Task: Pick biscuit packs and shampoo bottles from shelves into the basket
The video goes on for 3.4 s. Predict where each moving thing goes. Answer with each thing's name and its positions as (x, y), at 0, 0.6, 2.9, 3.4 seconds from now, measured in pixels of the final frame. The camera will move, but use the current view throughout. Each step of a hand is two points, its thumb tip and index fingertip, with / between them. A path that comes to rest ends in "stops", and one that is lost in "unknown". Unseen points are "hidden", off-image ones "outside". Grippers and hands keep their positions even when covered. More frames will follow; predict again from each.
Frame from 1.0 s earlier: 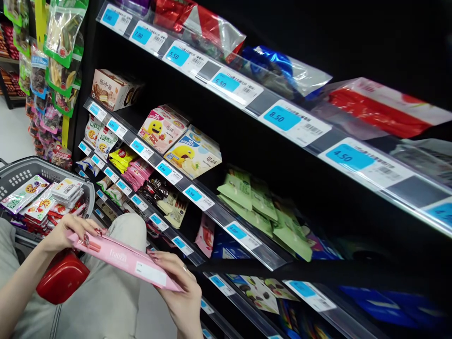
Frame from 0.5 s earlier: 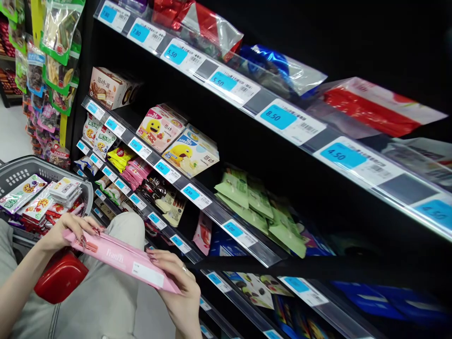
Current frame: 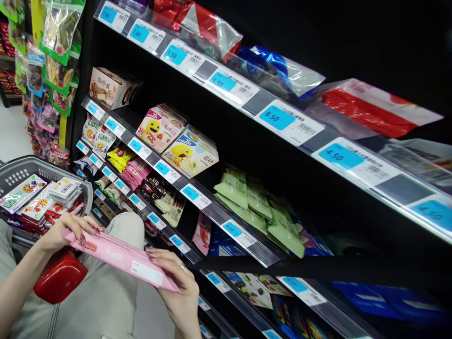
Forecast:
pink Franzzi biscuit pack: (121, 258) (120, 255) (116, 217) (124, 216)
right hand: (150, 270)/(151, 261) (148, 267)/(149, 259) (132, 227)/(132, 222) (138, 227)/(139, 223)

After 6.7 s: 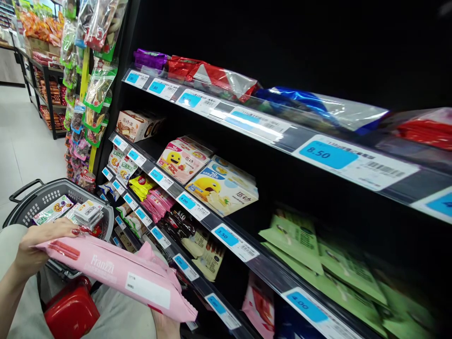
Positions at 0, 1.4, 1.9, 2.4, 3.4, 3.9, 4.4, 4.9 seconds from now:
pink Franzzi biscuit pack: hidden (149, 269) (154, 275) (124, 258) hidden hidden hidden hidden
pink Franzzi biscuit pack: (117, 271) (116, 229) (149, 266) (122, 251) hidden hidden hidden hidden
cream chocolate biscuit pack: (206, 252) (206, 252) (206, 252) (206, 252) (206, 252) (206, 251) (233, 319) (143, 306)
left hand: (62, 249)/(74, 234) (83, 233)/(91, 224) (113, 251)/(113, 254) (101, 243)/(101, 237) unknown

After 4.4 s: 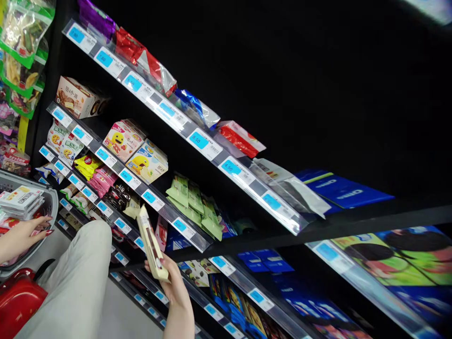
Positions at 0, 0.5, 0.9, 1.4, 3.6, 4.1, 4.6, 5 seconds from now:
cream chocolate biscuit pack: (151, 244) (95, 262) (91, 250) (83, 246) (30, 220) (33, 226) (34, 216) (24, 229)
cream chocolate biscuit pack: (133, 207) (133, 207) (133, 207) (133, 207) (133, 207) (133, 208) (147, 219) (102, 264)
left hand: (50, 229)/(54, 220) (63, 253)/(68, 238) (60, 249)/(66, 233) (57, 237)/(64, 210) (32, 229)/(18, 228) (33, 233)/(24, 231) (38, 218)/(40, 211) (62, 268)/(81, 228)
right hand: (159, 253)/(153, 250) (123, 270)/(103, 266) (147, 257)/(114, 251) (122, 243)/(108, 244) (113, 249)/(114, 241) (134, 207)/(138, 205) (152, 222)/(150, 230) (129, 274)/(115, 264)

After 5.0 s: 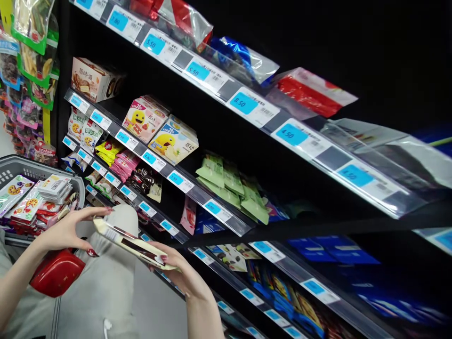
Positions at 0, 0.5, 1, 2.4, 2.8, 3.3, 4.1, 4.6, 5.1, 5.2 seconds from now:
cream chocolate biscuit pack: (133, 244) (120, 231) (114, 234) (62, 209) (62, 209) (62, 207) (59, 208) (53, 210) stops
dark brown Nabati wafer pack: hidden (144, 179) (144, 179) (144, 179) (144, 179) (142, 191) (138, 218) (106, 233) (105, 231) (107, 230)
left hand: (96, 246)/(109, 211) (95, 225)/(95, 207) (95, 217)/(95, 214) (63, 217)/(48, 218) (62, 218)/(50, 214) (61, 216)/(51, 210) (72, 200)/(80, 193) (89, 232)/(103, 201) (85, 227)/(100, 200) (89, 218)/(98, 201)
right hand: (161, 255)/(145, 245) (153, 235)/(144, 246) (153, 229)/(140, 227) (151, 189)/(158, 190) (161, 192)/(170, 194) unknown

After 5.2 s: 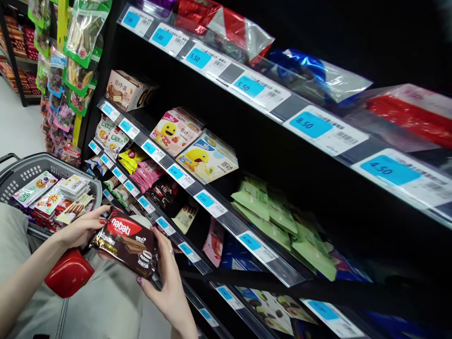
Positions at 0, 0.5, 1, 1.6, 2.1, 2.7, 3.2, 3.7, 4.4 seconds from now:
dark brown Nabati wafer pack: (126, 243) (127, 234) (143, 232) (137, 243) stops
left hand: (107, 225)/(116, 208) (107, 217)/(116, 220) (118, 222)/(105, 235) (121, 237)/(121, 233) (122, 239)/(124, 234) (118, 237)/(121, 233) (120, 234)/(108, 235) (121, 227)/(112, 236) (116, 225)/(106, 236)

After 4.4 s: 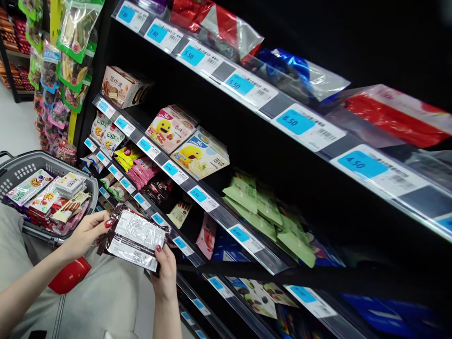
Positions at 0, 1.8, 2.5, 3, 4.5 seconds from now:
dark brown Nabati wafer pack: (136, 240) (47, 217) hidden hidden (52, 207)
dark brown Nabati wafer pack: (160, 188) (160, 188) (158, 194) (159, 194) (107, 229)
left hand: (112, 221)/(103, 232) (49, 212)/(47, 213) unknown
right hand: (156, 243)/(146, 231) (134, 244)/(133, 233) (159, 205)/(164, 200) (168, 185)/(165, 189) (127, 234)/(121, 240)

